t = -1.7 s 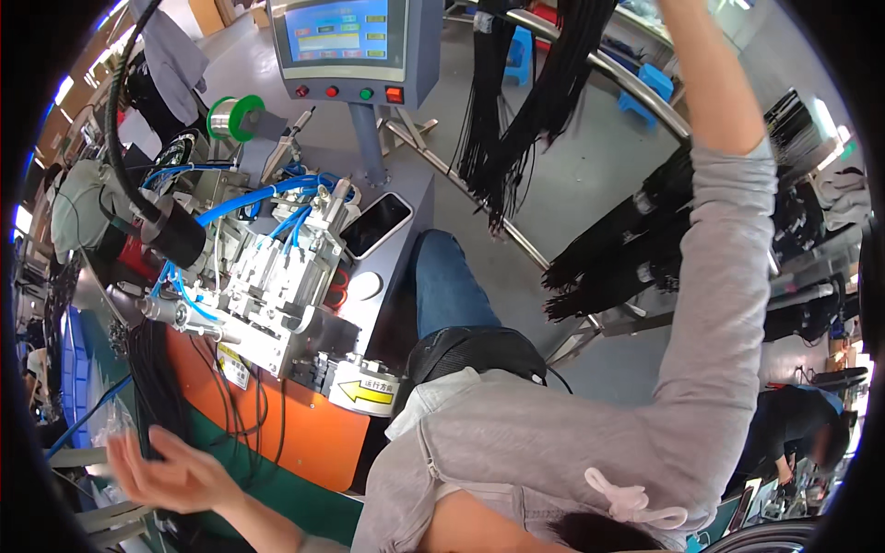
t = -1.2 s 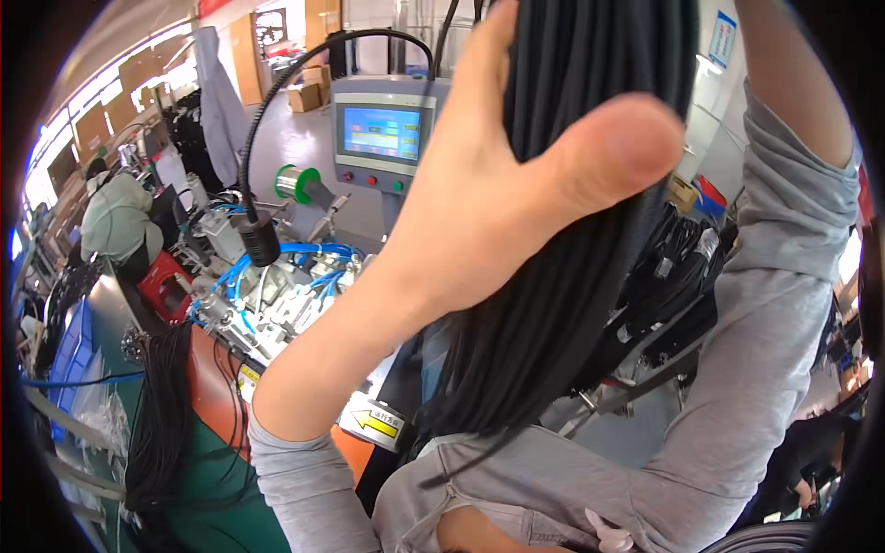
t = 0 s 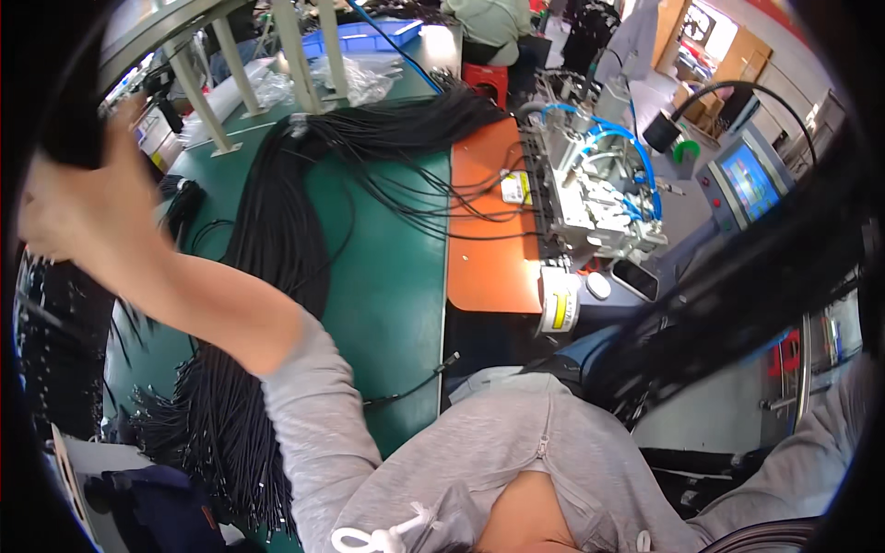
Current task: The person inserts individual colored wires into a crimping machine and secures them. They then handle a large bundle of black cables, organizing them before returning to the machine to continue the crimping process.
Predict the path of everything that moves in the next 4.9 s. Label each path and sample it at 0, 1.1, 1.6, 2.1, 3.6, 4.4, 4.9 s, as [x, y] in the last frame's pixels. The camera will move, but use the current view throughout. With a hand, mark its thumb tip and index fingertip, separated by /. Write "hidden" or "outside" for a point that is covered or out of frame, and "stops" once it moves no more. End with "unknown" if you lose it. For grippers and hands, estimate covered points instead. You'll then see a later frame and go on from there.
bundle of black cables: [733, 283] outside [413, 61] [371, 124] [404, 154] [481, 196] [492, 197]
right hand: [851, 269]/[851, 264] outside [572, 299]/[507, 276] [416, 203]/[421, 209] [472, 219]/[454, 226] [569, 292]/[568, 273] [563, 294]/[572, 277]

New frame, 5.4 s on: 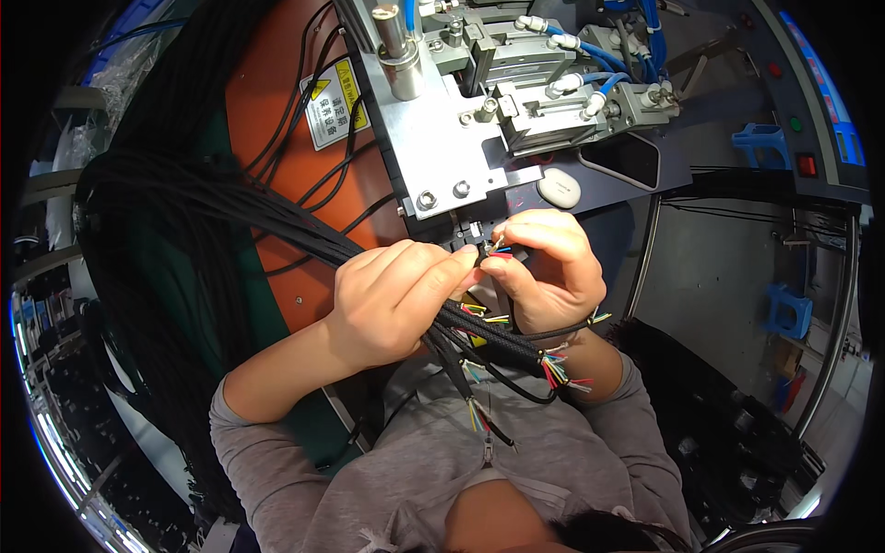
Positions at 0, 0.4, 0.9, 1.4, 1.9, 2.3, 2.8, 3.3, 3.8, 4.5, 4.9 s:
bundle of black cables: [263, 212] [267, 215] [274, 223] [270, 232] [272, 228] [270, 222] [255, 222] [250, 212] [255, 217] [264, 218] [267, 221]
left hand: [468, 276]/[469, 249] [471, 272]/[458, 254] [462, 280]/[476, 248] [447, 260]/[477, 234] [442, 262]/[470, 231] [444, 263]/[460, 232] [433, 266]/[443, 236] [454, 279]/[463, 243] [459, 269]/[452, 252] [447, 265]/[453, 249] [451, 274]/[469, 238]
right hand: [475, 260]/[504, 232] [473, 254]/[481, 240] [502, 250]/[502, 247] [494, 230]/[502, 234] [486, 225]/[493, 226] [483, 222]/[485, 215] [468, 290]/[456, 262] [475, 275]/[506, 252] [469, 257]/[475, 245] [472, 253]/[488, 243] [487, 251]/[496, 245]

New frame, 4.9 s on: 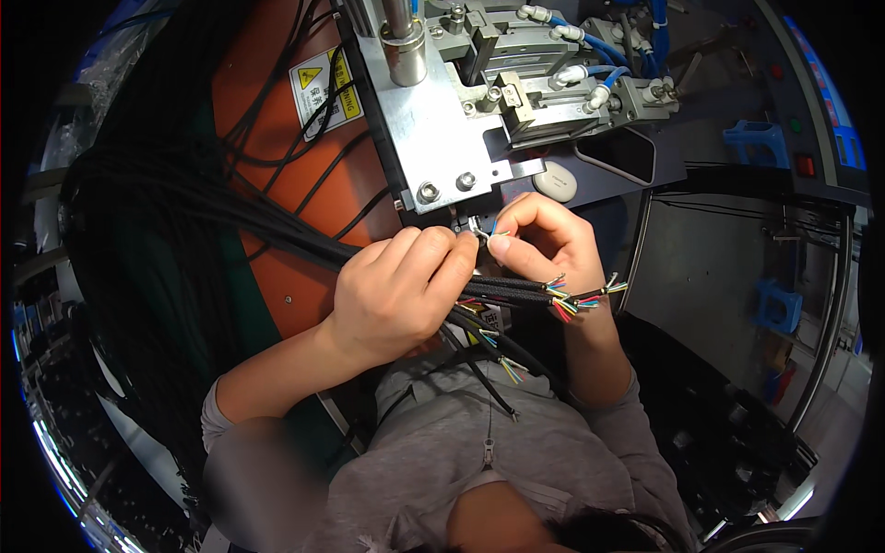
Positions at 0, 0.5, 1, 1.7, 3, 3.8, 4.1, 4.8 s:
bundle of black cables: [256, 216] [258, 222] [255, 222] [257, 222] [200, 210] [239, 221] [246, 228] [254, 235]
left hand: [450, 270]/[469, 233] [445, 256]/[480, 226] [441, 253]/[481, 226] [441, 260]/[481, 226] [479, 271]/[477, 236] [465, 278]/[458, 260] [454, 276]/[466, 250] [450, 275]/[473, 241]
right hand: [487, 246]/[496, 241] [493, 223]/[499, 225] [491, 225]/[495, 224] [491, 223]/[494, 222] [507, 246]/[515, 231] [481, 252]/[492, 238] [492, 256]/[505, 237] [504, 245]/[508, 245]

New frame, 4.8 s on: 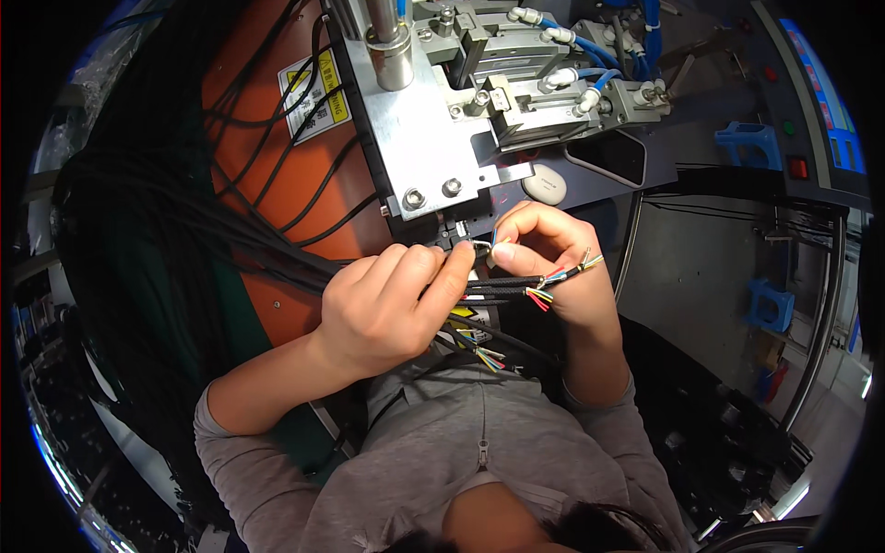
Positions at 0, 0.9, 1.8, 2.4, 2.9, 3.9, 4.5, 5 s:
bundle of black cables: [242, 242] [243, 248] [240, 236] [232, 227] [222, 233] [226, 235] [241, 247] [242, 250]
left hand: [439, 280]/[461, 246] [423, 263]/[459, 234] [428, 286]/[452, 256] [441, 303]/[445, 270] [451, 307]/[453, 279] [455, 291]/[449, 269] [444, 278]/[462, 249] [434, 267]/[462, 234]
right hand: [492, 249]/[496, 250] [480, 224]/[485, 226] [556, 281]/[568, 255] [509, 307]/[512, 278] [486, 281]/[497, 275] [468, 276]/[477, 257] [489, 260]/[497, 252] [479, 227]/[487, 231]

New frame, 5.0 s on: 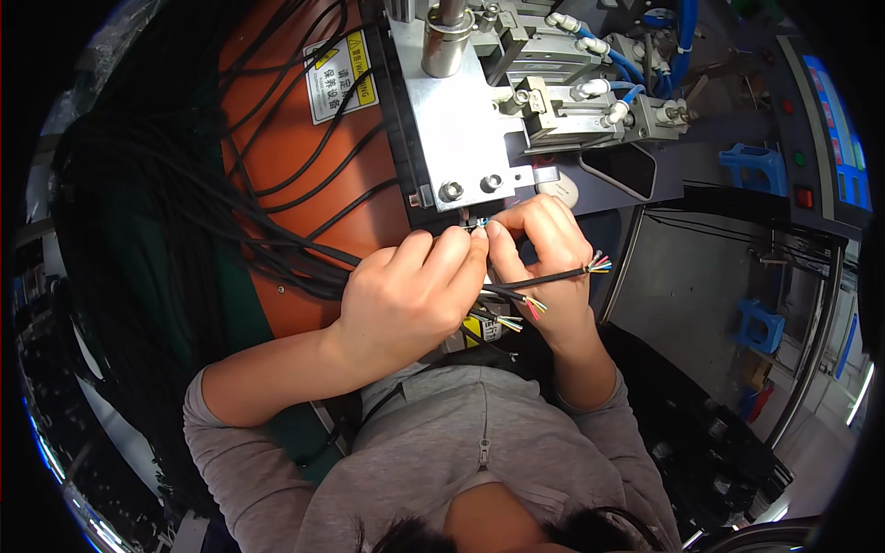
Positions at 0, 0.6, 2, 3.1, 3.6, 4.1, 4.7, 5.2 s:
bundle of black cables: [249, 228] [244, 225] [231, 203] [243, 220] [247, 224] [247, 229] [243, 228] [236, 213]
left hand: [448, 262]/[479, 230] [452, 261]/[465, 233] [479, 299]/[443, 269] [453, 275]/[454, 263] [454, 283]/[485, 251] [445, 260]/[475, 233] [429, 266]/[444, 242] [455, 275]/[451, 252]
right hand: [495, 226]/[504, 230] [489, 220]/[494, 227] [567, 237]/[579, 233] [484, 248]/[504, 244] [515, 249]/[509, 245] [495, 227]/[504, 230] [492, 213]/[494, 218] [533, 328]/[533, 297]

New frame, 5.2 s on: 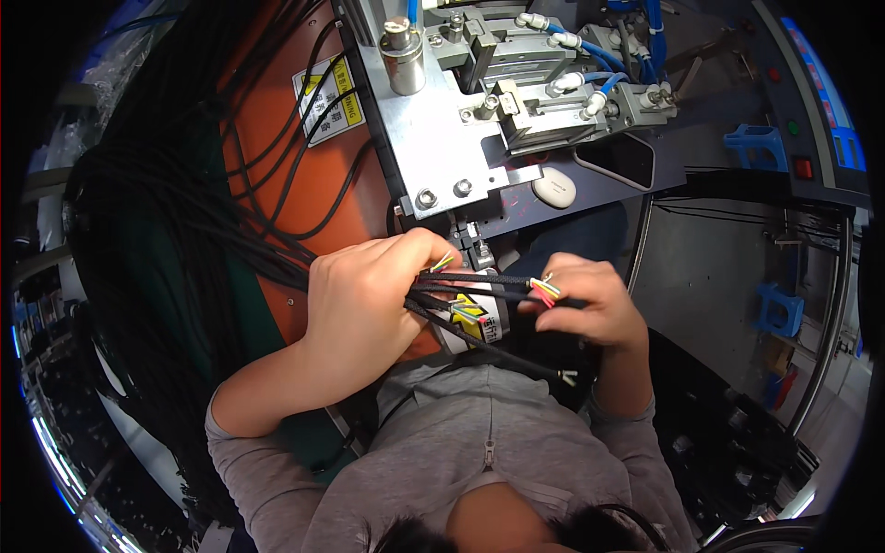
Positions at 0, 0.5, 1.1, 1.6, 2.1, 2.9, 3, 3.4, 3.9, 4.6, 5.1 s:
bundle of black cables: [242, 235] [233, 235] [237, 246] [244, 243] [241, 241] [251, 243] stops
left hand: [449, 279]/[442, 258] [434, 281]/[442, 251] [460, 305]/[464, 277] [471, 294]/[463, 271] [473, 278]/[460, 267] [443, 288]/[450, 281] [446, 281]/[455, 271] [451, 282]/[480, 250] [447, 272]/[472, 233] [444, 261]/[464, 231] [417, 264]/[424, 250]
right hand: [534, 326]/[532, 296] [572, 277]/[571, 261] [541, 283]/[548, 264] [528, 257]/[550, 217] [479, 258]/[489, 238] [486, 252]/[497, 239] [493, 255]/[501, 244] [500, 233]/[497, 229] [490, 224]/[497, 222] [486, 227]/[489, 230] [492, 223]/[498, 214]

